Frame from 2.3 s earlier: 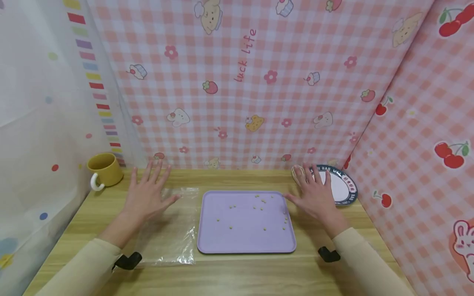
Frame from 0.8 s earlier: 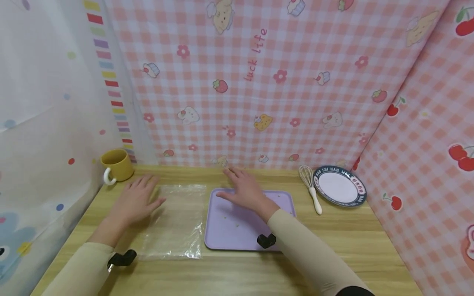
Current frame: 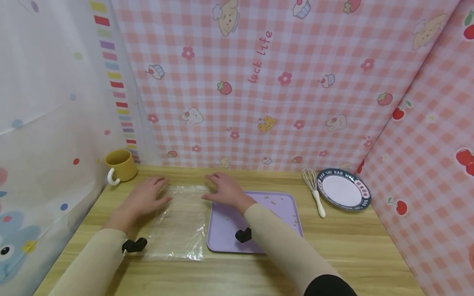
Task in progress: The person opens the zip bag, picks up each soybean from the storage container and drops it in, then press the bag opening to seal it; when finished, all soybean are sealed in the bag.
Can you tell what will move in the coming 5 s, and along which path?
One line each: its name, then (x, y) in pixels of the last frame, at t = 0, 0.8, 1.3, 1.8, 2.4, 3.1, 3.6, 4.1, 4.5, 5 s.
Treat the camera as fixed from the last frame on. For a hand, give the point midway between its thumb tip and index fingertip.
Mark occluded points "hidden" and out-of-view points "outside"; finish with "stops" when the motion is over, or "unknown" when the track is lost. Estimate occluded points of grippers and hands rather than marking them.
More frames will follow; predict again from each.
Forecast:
clear plastic zip bag: (179, 223) (179, 223) (178, 222) (178, 223) (175, 229) (170, 239) (175, 242) stops
left hand: (172, 186) (182, 188) (182, 188) (181, 188) (182, 185) (182, 190) (187, 194) (189, 195) (191, 198) (194, 200)
right hand: (204, 184) (201, 189) (200, 190) (197, 188) (191, 188) (192, 194) (195, 197) (196, 197) stops

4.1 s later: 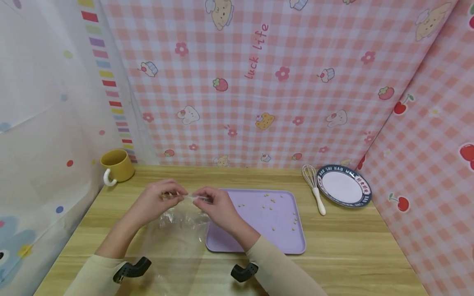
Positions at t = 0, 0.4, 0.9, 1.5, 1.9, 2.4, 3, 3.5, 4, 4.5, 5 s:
clear plastic zip bag: (173, 243) (173, 244) (174, 246) (172, 250) (174, 250) (175, 250) (174, 247) (170, 219) (164, 197) (170, 206) (173, 203)
left hand: (186, 195) (188, 198) (191, 200) (192, 203) (192, 206) (191, 203) (194, 204) (193, 199) (193, 201) (190, 199) (181, 195)
right hand: (193, 197) (193, 197) (196, 199) (196, 202) (198, 201) (199, 200) (199, 200) (195, 203) (194, 203) (199, 202) (206, 199)

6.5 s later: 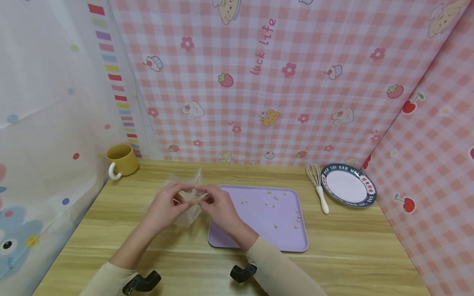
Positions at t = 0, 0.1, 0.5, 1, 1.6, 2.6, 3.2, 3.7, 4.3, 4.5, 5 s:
clear plastic zip bag: (179, 199) (179, 199) (181, 204) (179, 204) (174, 209) (176, 198) (180, 197) stops
left hand: (195, 193) (194, 193) (188, 194) (187, 193) (189, 193) (190, 193) (182, 189) (177, 186) (182, 187) stops
right hand: (198, 194) (198, 193) (200, 191) (199, 193) (198, 194) (199, 194) (202, 192) (202, 191) (199, 190) (209, 190) (237, 197)

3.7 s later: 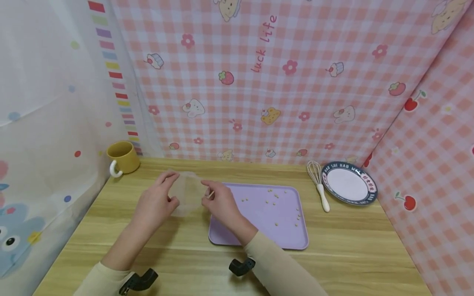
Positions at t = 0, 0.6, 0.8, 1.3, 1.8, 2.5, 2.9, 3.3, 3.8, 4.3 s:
small yellow soybean: (247, 200) (247, 200) (247, 200) (247, 200) (247, 200) (246, 199) (245, 200) (236, 195) (209, 188) (191, 189)
left hand: (178, 184) (183, 185) (183, 186) (185, 186) stops
right hand: (203, 189) (200, 188) (210, 188) (237, 195) (245, 197) (245, 197) (244, 197) (236, 192) (211, 187) (194, 187)

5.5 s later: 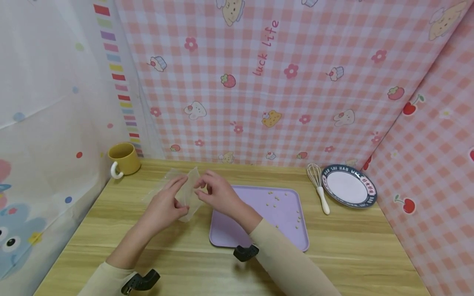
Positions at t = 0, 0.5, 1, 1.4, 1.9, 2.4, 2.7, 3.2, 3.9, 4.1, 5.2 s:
small yellow soybean: (231, 215) (231, 215) (231, 215) (231, 215) (230, 215) (230, 214) (227, 209) (211, 196) (196, 186) (195, 186) (190, 204)
right hand: (196, 189) (217, 191) (230, 206) (230, 212) (230, 212) (230, 212) (227, 207) (211, 194) (198, 185) (197, 185) (206, 188)

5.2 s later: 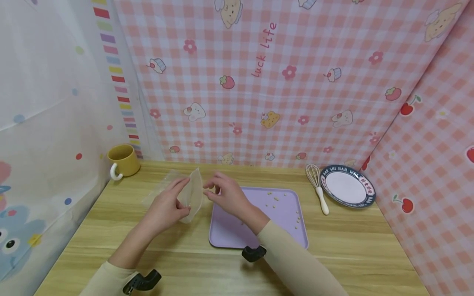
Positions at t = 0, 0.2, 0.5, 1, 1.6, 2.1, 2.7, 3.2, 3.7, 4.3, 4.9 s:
small yellow soybean: (241, 224) (241, 224) (241, 224) (241, 224) (241, 224) (241, 224) (242, 224) (239, 217) (233, 211) (209, 198) (193, 189)
right hand: (205, 189) (213, 192) (226, 199) (237, 214) (240, 221) (240, 221) (241, 223) (238, 215) (233, 209) (210, 196) (195, 188)

